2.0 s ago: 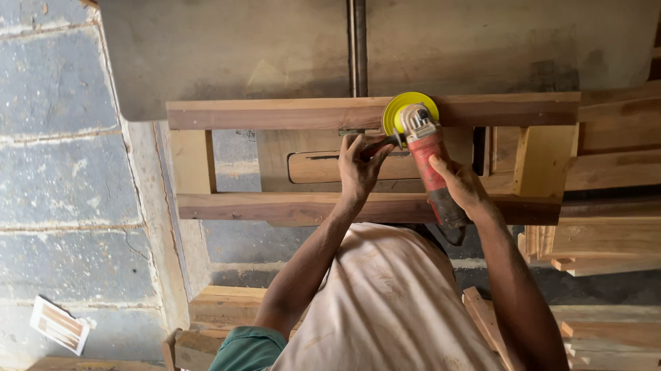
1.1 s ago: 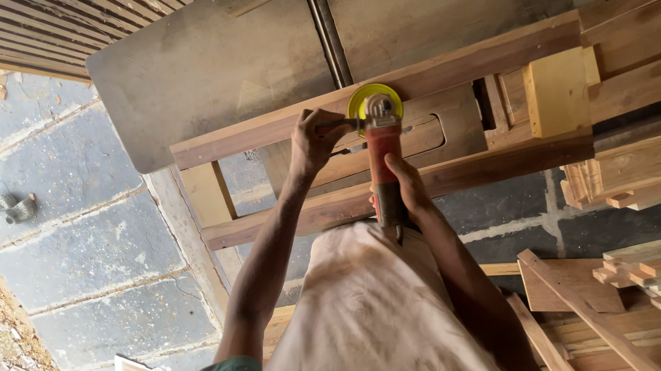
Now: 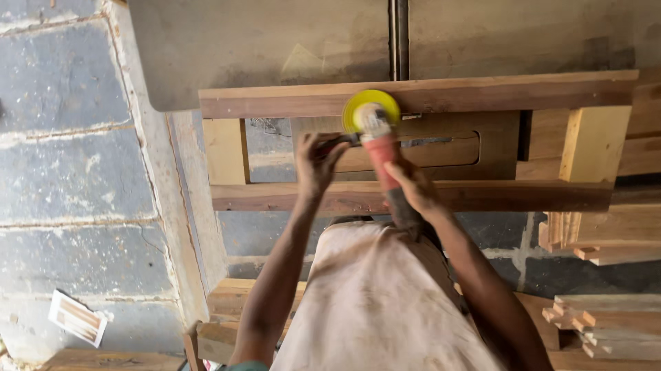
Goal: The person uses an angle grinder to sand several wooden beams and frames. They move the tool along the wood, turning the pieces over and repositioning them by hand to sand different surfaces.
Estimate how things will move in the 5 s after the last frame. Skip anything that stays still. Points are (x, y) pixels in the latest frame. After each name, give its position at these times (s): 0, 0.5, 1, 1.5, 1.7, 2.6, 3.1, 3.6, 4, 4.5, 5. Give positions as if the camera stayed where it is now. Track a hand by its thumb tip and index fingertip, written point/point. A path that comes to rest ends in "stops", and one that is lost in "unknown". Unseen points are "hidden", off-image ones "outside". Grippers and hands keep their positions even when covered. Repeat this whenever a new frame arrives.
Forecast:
red angle grinder with yellow disc: (382, 155) (468, 153) (438, 135) (263, 131) (288, 128) (421, 136) (482, 138) (544, 141) (516, 138) (401, 131) (267, 129)
left hand: (345, 146)/(336, 136) (437, 144)/(426, 136) (395, 125)/(383, 114) (230, 144)/(219, 141) (253, 141)/(244, 135) (382, 137)/(372, 127) (443, 135)/(431, 126) (508, 130)/(495, 120) (479, 125)/(467, 116) (363, 130)/(352, 122) (230, 144)/(220, 139)
right hand: (390, 166)/(385, 172) (482, 166)/(469, 177) (446, 144)/(434, 146) (270, 128)/(290, 143) (296, 128)/(310, 137) (432, 137)/(428, 152) (492, 139)/(479, 154) (556, 143)/(533, 161) (526, 139)/(508, 152) (411, 133)/(420, 156) (273, 140)/(293, 149)

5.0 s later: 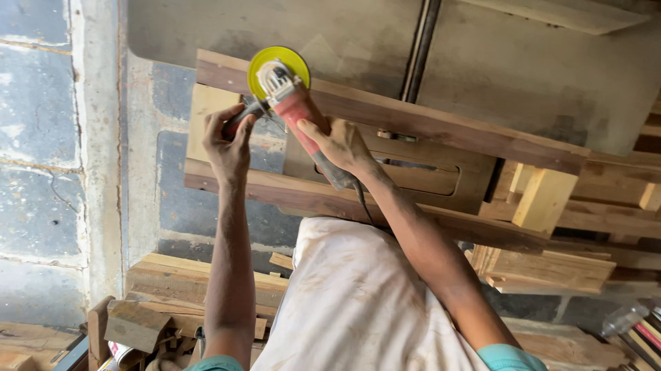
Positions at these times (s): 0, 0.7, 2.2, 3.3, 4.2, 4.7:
red angle grinder with yellow disc: (297, 112) (319, 129) (517, 205) (492, 179) (590, 197) (604, 192)
left hand: (254, 118)/(242, 108) (279, 131)/(270, 123) (498, 190)/(490, 177) (467, 171)/(458, 161) (583, 181)/(574, 170) (595, 171)/(587, 159)
right hand: (306, 126)/(315, 138) (327, 138)/(334, 149) (522, 212)/(499, 210) (500, 188)/(480, 194) (596, 204)/(561, 209) (614, 198)/(575, 204)

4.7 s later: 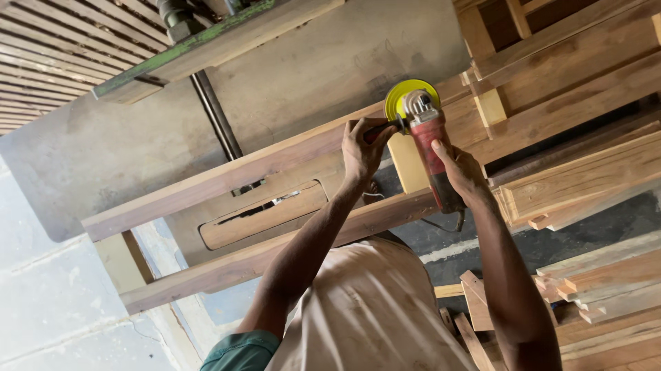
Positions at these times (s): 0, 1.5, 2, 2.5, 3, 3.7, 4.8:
red angle grinder with yellow disc: (429, 139) (191, 222) (302, 193) (389, 159) (472, 138) (435, 158) (450, 269)
left hand: (394, 129)/(383, 122) (162, 238)/(156, 234) (265, 200)/(256, 193) (354, 160)/(343, 152) (437, 121)/(428, 110) (400, 147)/(393, 136) (396, 256)/(394, 221)
right hand: (437, 141)/(431, 157) (194, 230)/(222, 230) (307, 197)/(323, 197) (395, 166)/(398, 172) (477, 140)/(465, 159) (440, 165)/(433, 175) (433, 281)/(433, 276)

